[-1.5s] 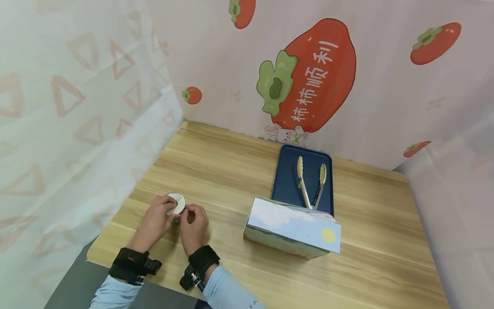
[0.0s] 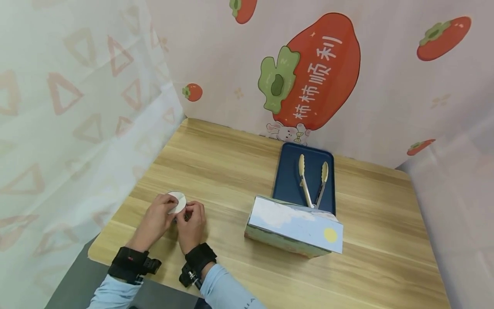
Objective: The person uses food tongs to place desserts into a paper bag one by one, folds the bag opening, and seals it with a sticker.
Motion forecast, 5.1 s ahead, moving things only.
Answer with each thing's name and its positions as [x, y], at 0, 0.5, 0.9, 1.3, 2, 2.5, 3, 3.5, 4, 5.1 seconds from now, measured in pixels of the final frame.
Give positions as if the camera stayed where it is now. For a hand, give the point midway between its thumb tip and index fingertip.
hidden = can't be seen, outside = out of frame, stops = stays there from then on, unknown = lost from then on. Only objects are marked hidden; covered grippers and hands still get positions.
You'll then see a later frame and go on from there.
blue and white sticker: hidden hidden hidden hidden [197, 213] [197, 218] [195, 217] [196, 215] hidden [293, 245]
left hand: [171, 211] [171, 212] [172, 212] [172, 212] [172, 211] [178, 211] [189, 225] [188, 223] [217, 245] [285, 219]
right hand: [179, 210] [180, 210] [181, 211] [179, 210] [200, 211] [202, 216] [197, 220] [195, 219] [213, 242] [296, 238]

